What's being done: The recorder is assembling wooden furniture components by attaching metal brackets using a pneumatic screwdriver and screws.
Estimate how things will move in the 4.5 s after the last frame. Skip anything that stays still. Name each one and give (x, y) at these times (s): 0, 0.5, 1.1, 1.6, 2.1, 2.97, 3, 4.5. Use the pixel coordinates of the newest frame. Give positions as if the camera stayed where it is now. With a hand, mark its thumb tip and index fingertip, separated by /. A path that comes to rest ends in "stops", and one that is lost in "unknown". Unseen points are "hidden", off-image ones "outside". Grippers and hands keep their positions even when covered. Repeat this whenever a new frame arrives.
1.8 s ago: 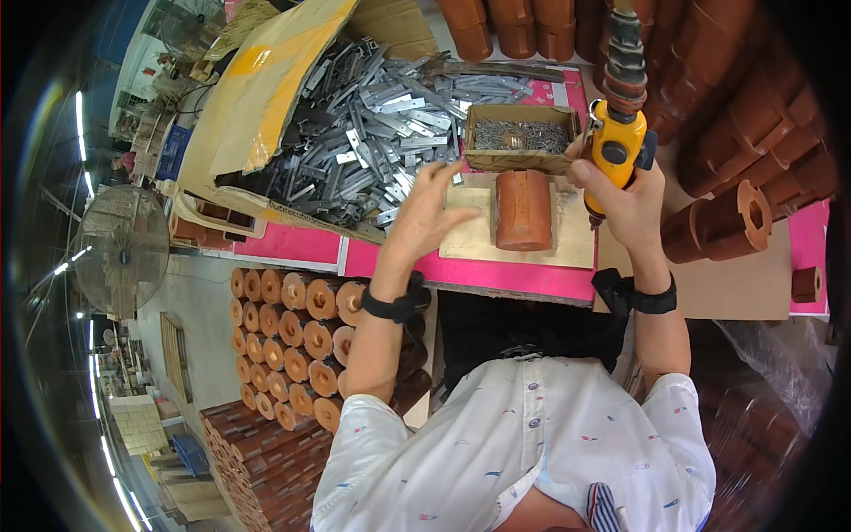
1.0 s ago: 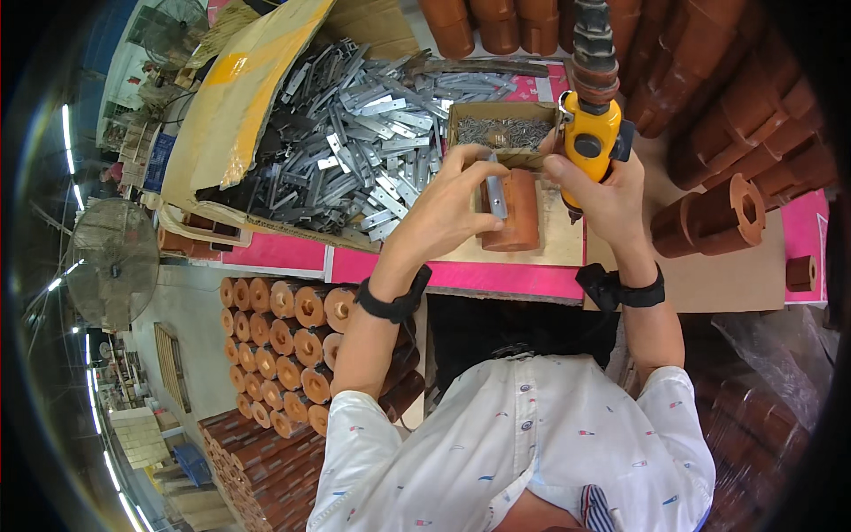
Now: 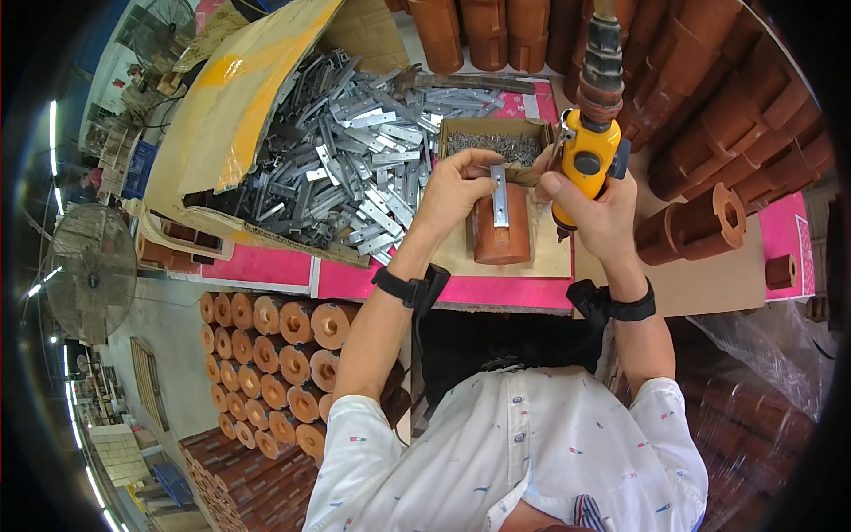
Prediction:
yellow pneumatic screwdriver: (585, 160) (576, 159) (578, 150) (588, 147) (576, 127) (537, 113) (536, 113) (502, 115)
flat metal bracket: (500, 197) (500, 211) (504, 219) stops
left hand: (498, 187)/(503, 161) (500, 207)/(503, 173) (490, 157)/(489, 149) (491, 144)/(489, 141) (468, 185)/(470, 178) (489, 232)/(489, 209) stops
right hand: (546, 178)/(552, 153) (534, 178)/(543, 152) (536, 166)/(544, 140) (544, 164)/(554, 138) (526, 149)/(537, 125) (478, 138)/(488, 117) (477, 138)/(487, 117) (455, 154)/(479, 120)

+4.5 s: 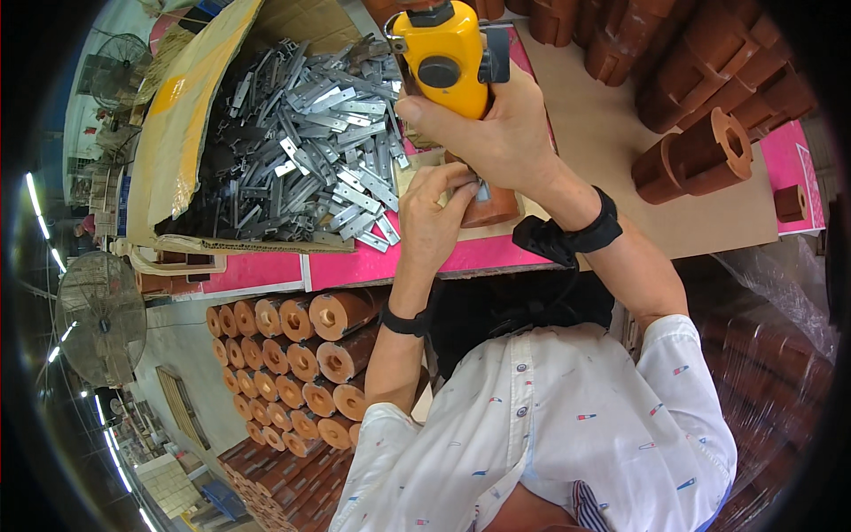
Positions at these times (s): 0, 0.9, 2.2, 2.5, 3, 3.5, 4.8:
yellow pneumatic screwdriver: (445, 64) (444, 84) (552, 56) (565, 66) (568, 71) (574, 75) (529, 41)
left hand: (471, 187)/(468, 168) (508, 223)/(478, 159) (459, 119)/(452, 100) (461, 115)/(463, 111) (463, 115)/(464, 113) (462, 117)/(462, 115) (427, 147)/(427, 141)
right hand: (400, 118)/(421, 75) (402, 145)/(416, 76) (499, 73)/(505, 50) (507, 89)/(516, 61) (521, 88)/(520, 69) (528, 94)/(532, 68) (471, 73)/(485, 43)

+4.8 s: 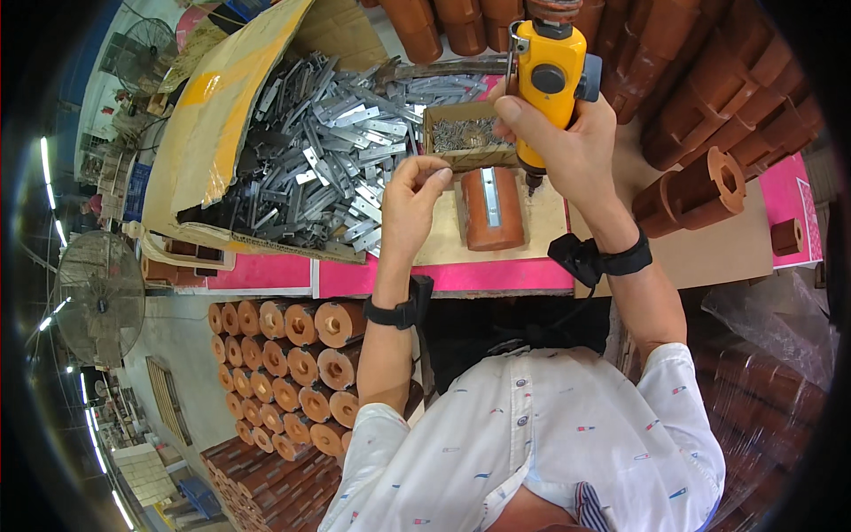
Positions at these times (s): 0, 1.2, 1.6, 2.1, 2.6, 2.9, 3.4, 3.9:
yellow pneumatic screwdriver: (548, 82) (499, 68) (490, 65) (475, 65) (473, 70) (471, 76) (485, 83) (486, 81)
small metal screw: (448, 169) (488, 195) (490, 184) (487, 180) (486, 182) (488, 185) hidden hidden
left hand: (444, 171)/(444, 165) (488, 200)/(476, 169) (488, 189)/(480, 156) (481, 184)/(478, 163) (481, 185)/(477, 163) (489, 201)/(478, 164) (516, 249)/(473, 160) (515, 250)/(471, 158)
right hand: (495, 108)/(509, 81) (449, 90)/(455, 77) (436, 98)/(460, 69) (428, 102)/(453, 64) (426, 109)/(456, 70) (428, 119)/(455, 76) (435, 124)/(451, 84) (438, 119)/(453, 87)

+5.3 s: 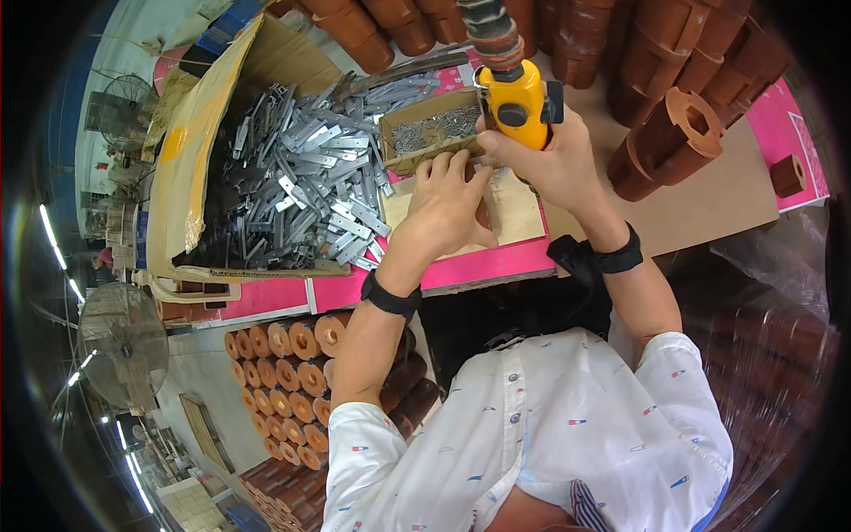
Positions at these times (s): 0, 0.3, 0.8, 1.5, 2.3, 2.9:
yellow pneumatic screwdriver: (516, 106) (519, 109) (572, 99) (497, 91) (473, 98) (485, 117)
brown wooden cylinder: (473, 215) (469, 199) (344, 331) (377, 446) (384, 407) hidden
flat metal bracket: hidden (479, 176) (309, 290) hidden hidden hidden
left hand: (491, 236)/(492, 163) (473, 226)/(461, 156) (324, 358)/(312, 302) (368, 465)/(378, 449) (380, 419)/(388, 410) (368, 386)/(338, 358)
right hand: (480, 143)/(491, 104) (486, 145)/(497, 109) (538, 106)/(535, 80) (465, 96)/(458, 66) (439, 99)/(446, 87) (476, 135)/(468, 91)

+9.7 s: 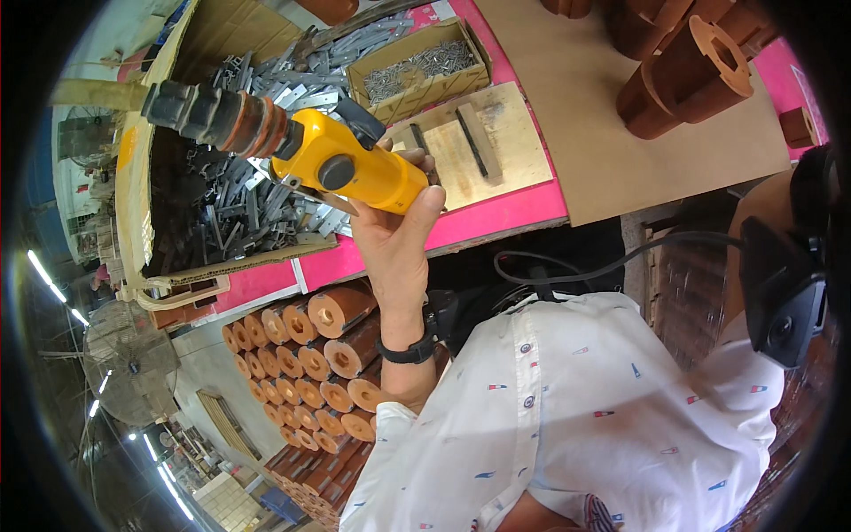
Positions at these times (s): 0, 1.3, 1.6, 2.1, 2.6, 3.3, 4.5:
yellow pneumatic screwdriver: (346, 164) (489, 111) (557, 115) (724, 125) (689, 66) (676, 81) (495, 67)
brown notched wooden cylinder: (703, 69) (703, 69) (703, 69) (642, 41) (551, 26) (522, 22) (398, 145)
brown notched wooden cylinder: (648, 105) (648, 105) (648, 105) (634, 88) (546, 83) (525, 103) hidden
left hand: (419, 198)/(365, 157) (497, 159)/(450, 104) (608, 123)/(588, 84) (662, 117)/(610, 32) (573, 107)/(512, 31) (553, 72)/outside (425, 120)/(413, 117)
right hand: (670, 94)/outside (490, 179)/(480, 102) (558, 206)/(551, 109) (674, 223)/(668, 115) (630, 151)/(611, 63) (639, 186)/(594, 46) (449, 129)/(435, 62)

